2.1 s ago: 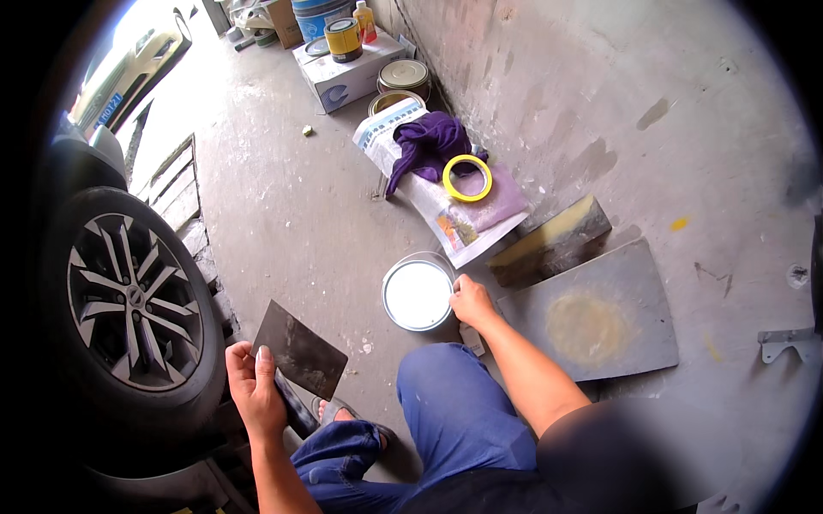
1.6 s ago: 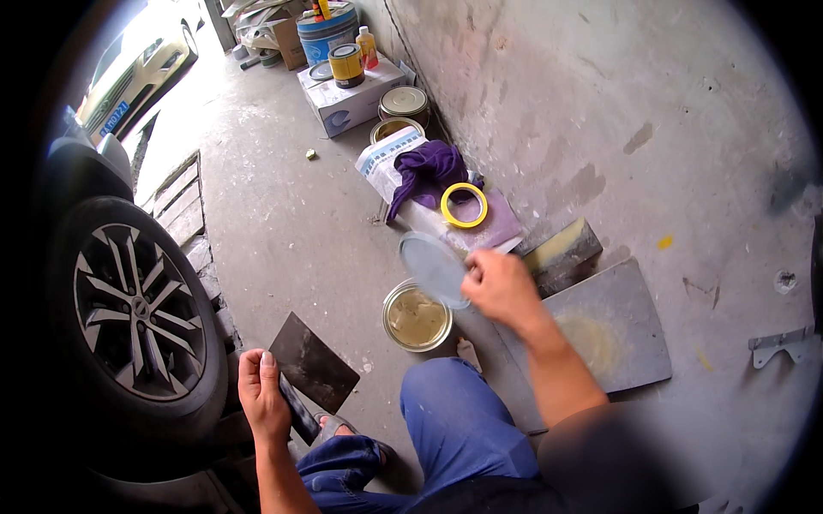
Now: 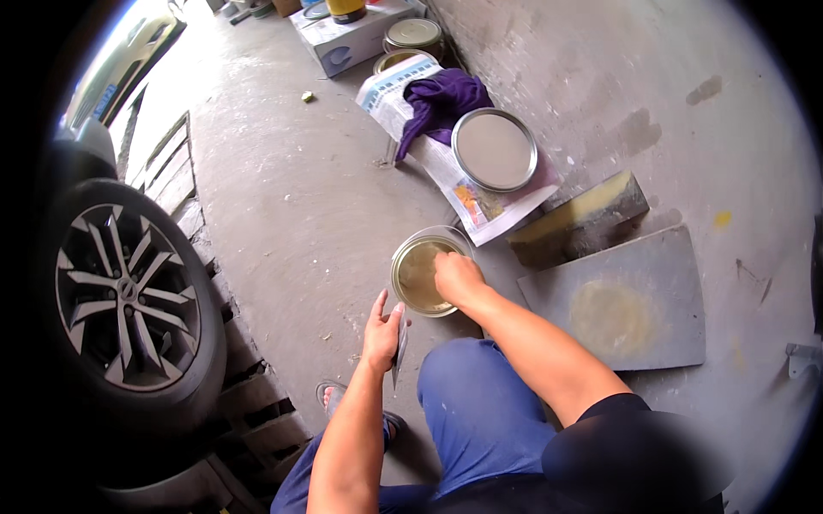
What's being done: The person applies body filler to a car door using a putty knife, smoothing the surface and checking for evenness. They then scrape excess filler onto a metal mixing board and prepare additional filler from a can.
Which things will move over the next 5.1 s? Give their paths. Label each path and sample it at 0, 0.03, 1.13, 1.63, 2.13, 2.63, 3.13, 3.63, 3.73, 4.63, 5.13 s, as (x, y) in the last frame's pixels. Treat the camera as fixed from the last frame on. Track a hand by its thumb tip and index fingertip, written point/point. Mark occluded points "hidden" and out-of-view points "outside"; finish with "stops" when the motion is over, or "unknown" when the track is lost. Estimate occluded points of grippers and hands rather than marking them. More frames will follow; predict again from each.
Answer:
dark rectangular metal scraper: hidden hidden hidden hidden (414, 255) (417, 255) (421, 256) (425, 257) (430, 256) (509, 285) (405, 342)
dark rectangular metal mixing plate: (400, 350) (402, 346) (392, 340) (387, 316) (389, 321) (400, 321) (389, 304) (326, 319) (328, 325) (371, 308) (324, 360)
left hand: (397, 307)/(386, 294) (400, 306)/(388, 293) (398, 302)/(395, 288) (397, 283)/(394, 264) (393, 279)/(383, 266) (396, 282)/(391, 269) (390, 273)/(387, 257) (319, 279)/(326, 284) (320, 283)/(326, 294) (341, 322)/(358, 260) (295, 368)/(292, 318)
right hand: (444, 270)/(444, 264) (444, 270)/(444, 265) (418, 292)/(403, 288) (429, 291)/(428, 292) (432, 260)/(422, 257) (421, 270)/(415, 268) (429, 272)/(421, 270) (455, 262)/(434, 258) (468, 259)/(446, 256) (566, 310)/(564, 300) (473, 371)/(454, 363)

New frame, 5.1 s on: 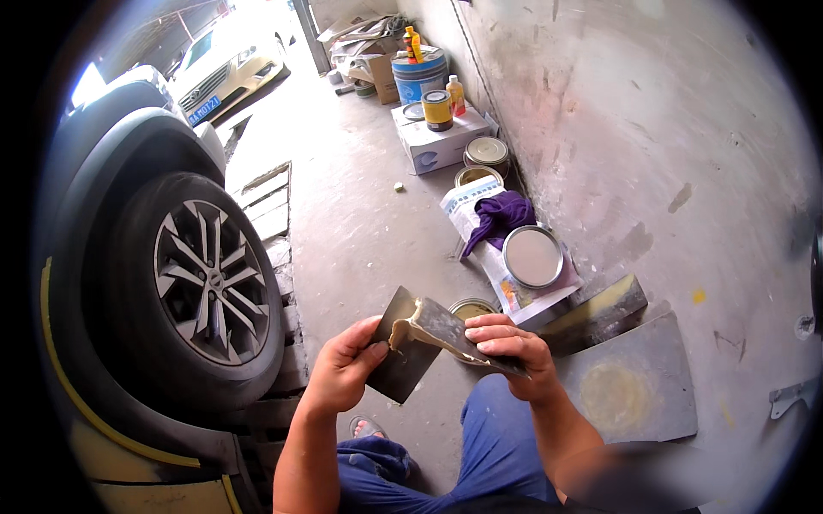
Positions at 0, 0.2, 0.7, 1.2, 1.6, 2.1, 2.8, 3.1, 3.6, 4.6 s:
dark rectangular metal scraper: (457, 335) (448, 328) (431, 306) (464, 273) (455, 301) (449, 293) (426, 320) (442, 333) stops
dark rectangular metal mixing plate: (404, 348) (397, 347) (386, 331) (372, 309) (370, 312) (379, 317) (368, 310) (381, 314) (370, 307) (380, 309)
left hand: (385, 348)/(393, 321) (374, 348)/(381, 323) (364, 339)/(371, 313) (360, 327)/(354, 291) (361, 335)/(346, 300) (371, 339)/(355, 306) (365, 337)/(345, 298) (374, 340)/(356, 301) (373, 337)/(356, 300) (370, 334)/(362, 294)
right hand: (487, 361)/(478, 348) (474, 350)/(463, 337) (460, 336)/(440, 315) (482, 302)/(470, 282) (477, 325)/(498, 279) (481, 320)/(498, 297) (460, 363)/(436, 319) (449, 353)/(430, 315) (438, 346)/(429, 314) (453, 316)/(460, 312)

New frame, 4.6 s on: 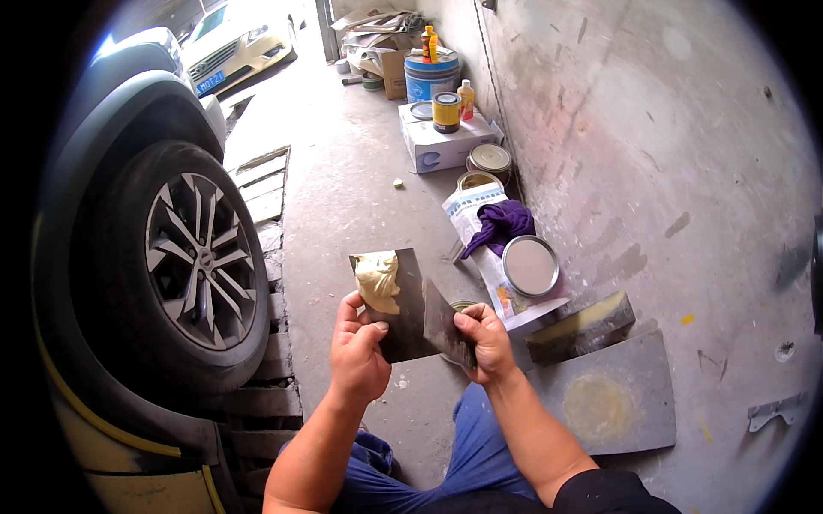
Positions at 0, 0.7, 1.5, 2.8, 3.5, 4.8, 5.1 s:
dark rectangular metal scraper: (446, 326) (452, 331) (440, 318) (473, 348) (454, 317) (461, 306) (480, 302)
dark rectangular metal mixing plate: (393, 305) (391, 291) (392, 331) (392, 305) (403, 297) (419, 342) (436, 344)
left hand: (382, 328)/(376, 287) (382, 328)/(375, 280) (376, 331)/(387, 305) (377, 311)/(379, 291) (397, 326)/(389, 285) (397, 346)/(409, 319) (409, 347)/(420, 327)
right hand: (460, 317)/(466, 314) (464, 334)/(460, 304) (486, 342)/(456, 332) (483, 342)/(462, 316) (473, 320)/(468, 298) (490, 329)/(460, 316) (502, 320)/(478, 280)

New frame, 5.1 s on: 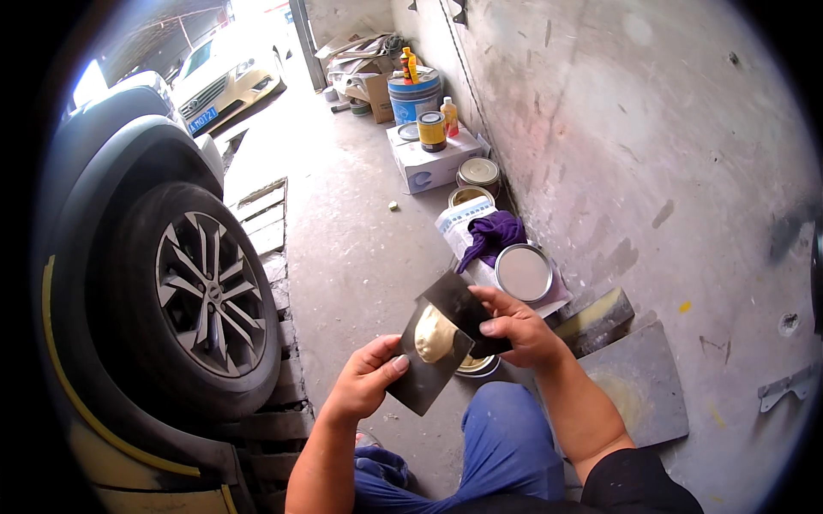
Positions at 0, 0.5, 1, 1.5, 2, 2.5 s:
dark rectangular metal scraper: (465, 312) (472, 306) (462, 339) (455, 317) (477, 332) (486, 342)
dark rectangular metal mixing plate: (428, 356) (395, 328) (385, 324) (392, 325) (376, 318) (312, 342)
left hand: (403, 360)/(413, 341) (384, 339)/(386, 321) (375, 335)/(375, 319) (388, 334)/(387, 317) (369, 329)/(371, 313) (297, 356)/(298, 339)
right hand: (488, 328)/(462, 292) (499, 332)/(480, 289) (479, 355)/(463, 329) (479, 317)/(478, 297) (488, 329)/(480, 313) (502, 348)/(497, 338)

